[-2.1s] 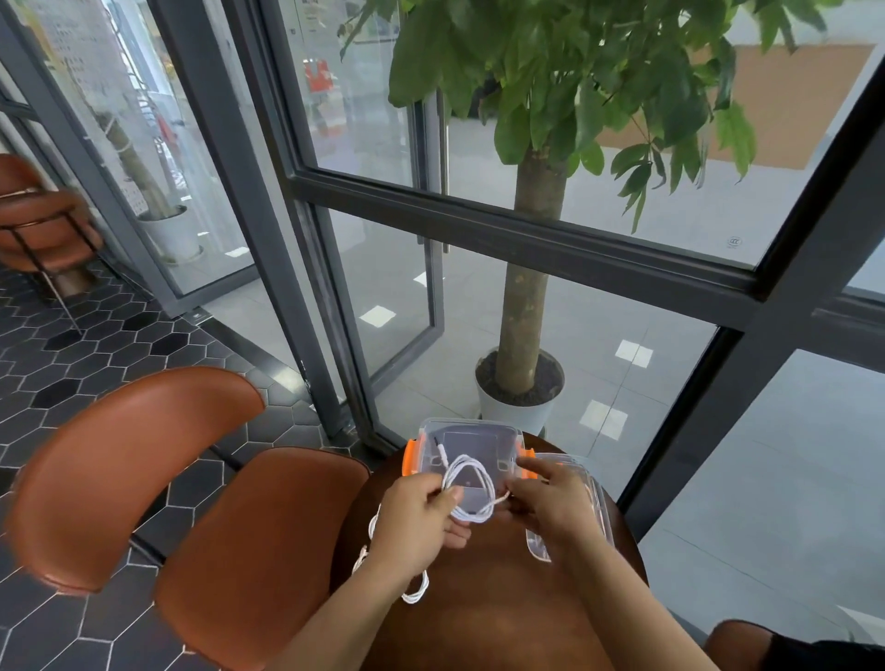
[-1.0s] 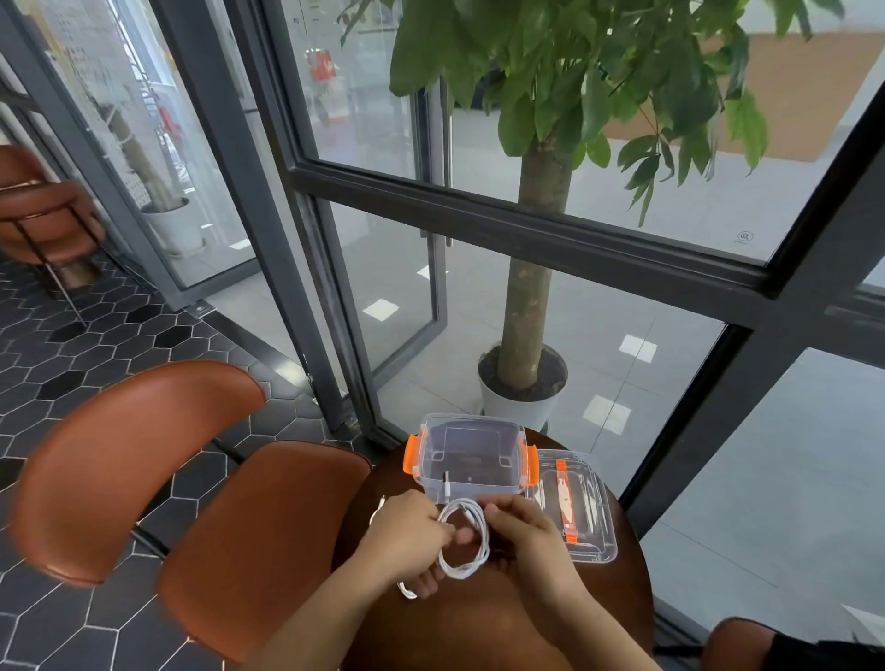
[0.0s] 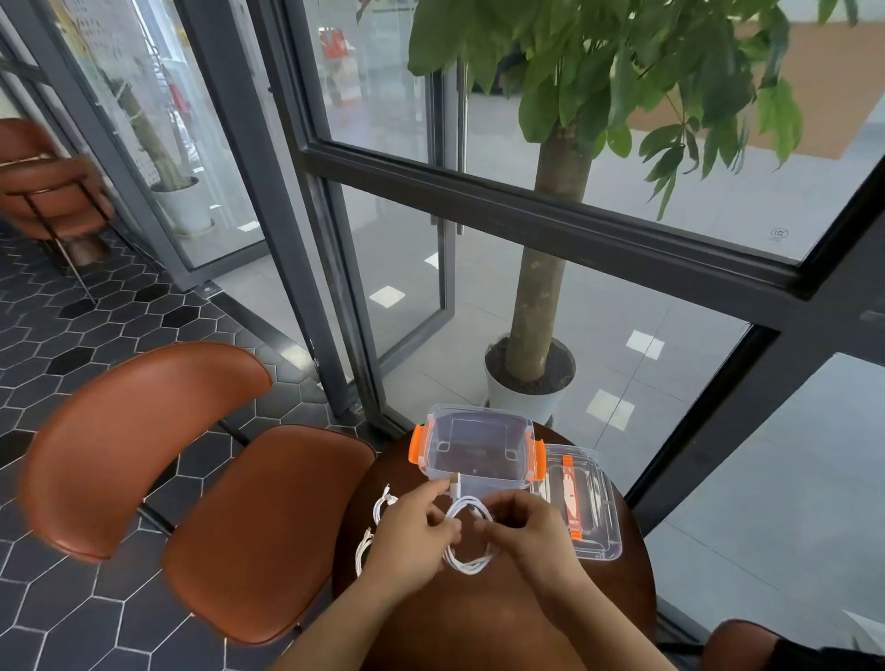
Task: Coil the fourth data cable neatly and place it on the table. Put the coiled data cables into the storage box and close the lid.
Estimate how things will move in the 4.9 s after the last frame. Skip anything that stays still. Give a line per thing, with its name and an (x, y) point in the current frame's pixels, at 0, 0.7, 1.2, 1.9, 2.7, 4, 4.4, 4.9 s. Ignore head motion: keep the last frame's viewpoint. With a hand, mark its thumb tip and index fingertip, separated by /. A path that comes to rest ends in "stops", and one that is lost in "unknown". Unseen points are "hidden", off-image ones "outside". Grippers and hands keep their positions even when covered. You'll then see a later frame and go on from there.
large coiled white cable: (467, 534) (445, 540) (445, 537) (454, 543) (469, 531) (522, 444) (520, 447) (496, 450)
coiled white cable: (415, 569) (415, 569) (415, 569) (415, 569) (417, 558) (466, 431) (479, 441) (476, 460)
left hand: (454, 521)/(456, 473) (428, 513)/(425, 515) (390, 573)/(395, 583) (413, 565)/(400, 577) (403, 565)/(403, 564) (452, 430)/(450, 431) (469, 426)/(467, 425) (464, 445)/(466, 440)
right hand: (477, 527)/(479, 514) (453, 531)/(452, 520) (452, 531)/(453, 520) (460, 536)/(460, 526) (476, 521)/(477, 512) (531, 441)/(533, 434) (525, 440)/(528, 436) (513, 438)/(504, 435)

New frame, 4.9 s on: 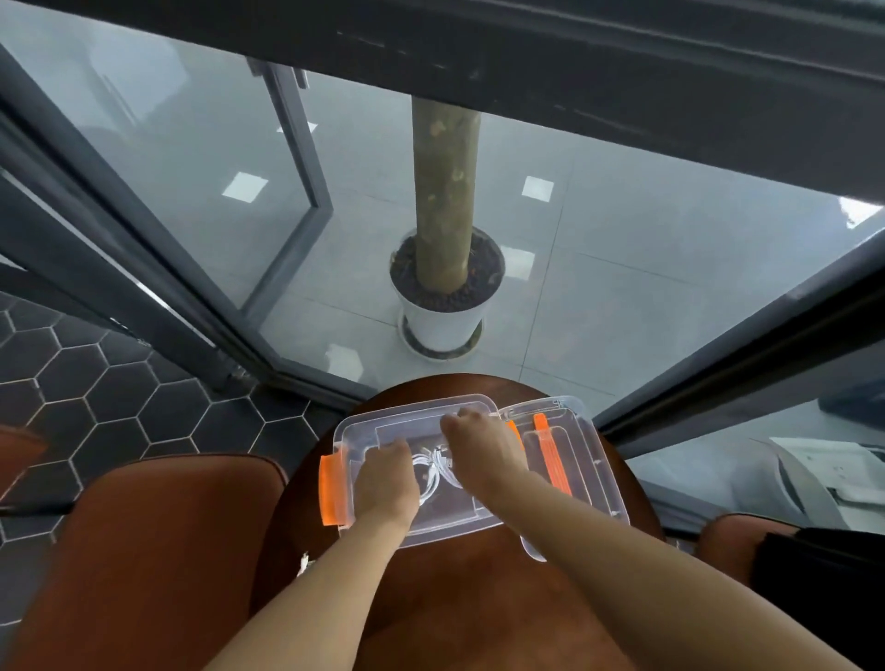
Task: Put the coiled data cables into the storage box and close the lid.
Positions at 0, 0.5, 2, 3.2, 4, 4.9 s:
coiled white cable: (425, 475) (420, 477) (407, 484) stops
small coiled white cable: (304, 564) (304, 564) hidden (329, 579) (320, 599) (455, 484)
coiled off-white cable: outside outside outside (317, 667) outside (372, 519)
left hand: (402, 462)/(403, 449) (400, 479)/(392, 454) (314, 614)/(304, 578) (287, 655)/(284, 656) outside (351, 496)/(340, 488)
right hand: (474, 441)/(459, 436) (450, 447)/(446, 438) (400, 558)/(388, 534) (325, 595)/(339, 574) (325, 603)/(330, 593) (478, 497)/(476, 475)

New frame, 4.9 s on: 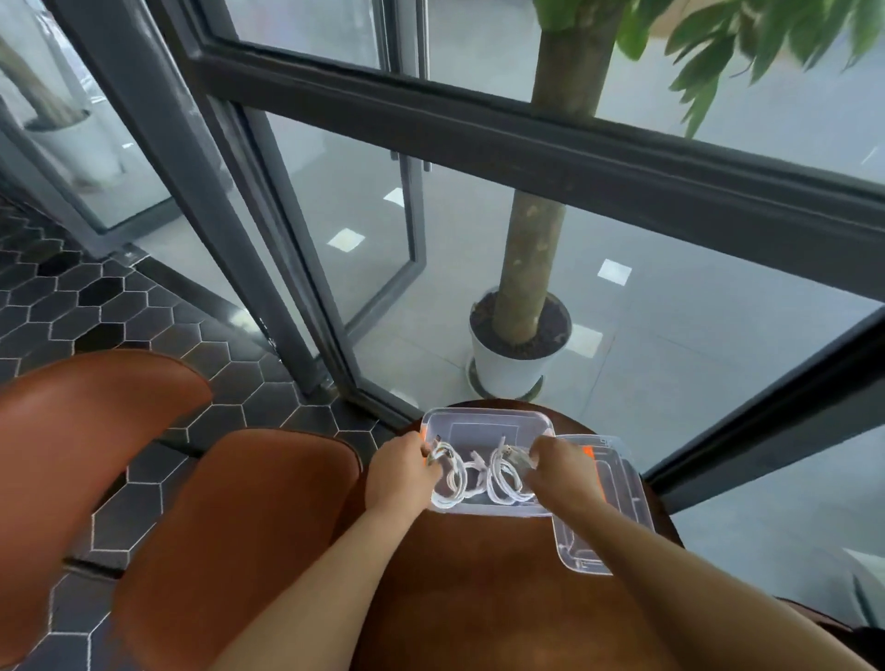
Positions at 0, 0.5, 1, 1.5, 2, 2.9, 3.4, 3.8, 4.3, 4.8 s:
coiled off-white cable: (447, 475) (471, 470) (473, 474) (473, 479) (474, 475) (463, 483) stops
clear lid with orange handle: (600, 501) (600, 501) (600, 501) (600, 501) (600, 501) (600, 501) (600, 501) (596, 499) (603, 507) (629, 502)
left hand: (436, 452)/(427, 447) (444, 443)/(457, 435) (451, 447)/(461, 442) (452, 453)/(458, 447) (468, 462)/(469, 440) (558, 498)/(555, 478) (592, 555)/(584, 532) (586, 547)/(575, 518) (592, 549)/(571, 530) (635, 529)/(614, 525)
right hand: (529, 476)/(529, 463) (524, 455)/(519, 451) (515, 460)/(508, 460) (510, 461)/(507, 454) (511, 464)/(505, 460) (592, 494)/(583, 488) (661, 560)/(658, 555) (654, 547)/(654, 550) (664, 537)/(665, 566) (697, 540)/(688, 557)

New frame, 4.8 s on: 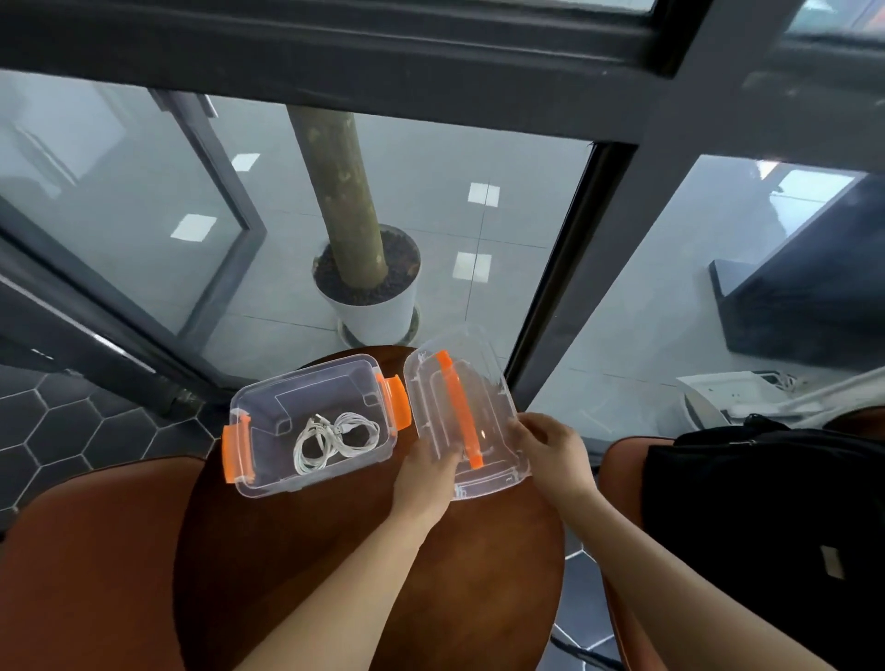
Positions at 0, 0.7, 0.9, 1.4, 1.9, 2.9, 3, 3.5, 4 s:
clear lid with orange handle: (460, 411) (410, 414) (380, 421) (309, 414) (320, 414) (330, 422) stops
left hand: (459, 436)/(450, 437) (328, 385)/(356, 389) (318, 419)/(324, 409) (221, 436)/(238, 426) (223, 415)/(235, 444) (242, 435)/(213, 441) (244, 435)/(216, 445) (249, 448)/(247, 449) (248, 452)/(238, 443)
right hand: (513, 424)/(508, 443) (452, 457)/(451, 432) (425, 474)/(419, 437) (369, 396)/(369, 401) (370, 393)/(378, 379) (370, 397)/(403, 371) (367, 397)/(414, 377) (371, 402)/(386, 415) (375, 412)/(391, 387)

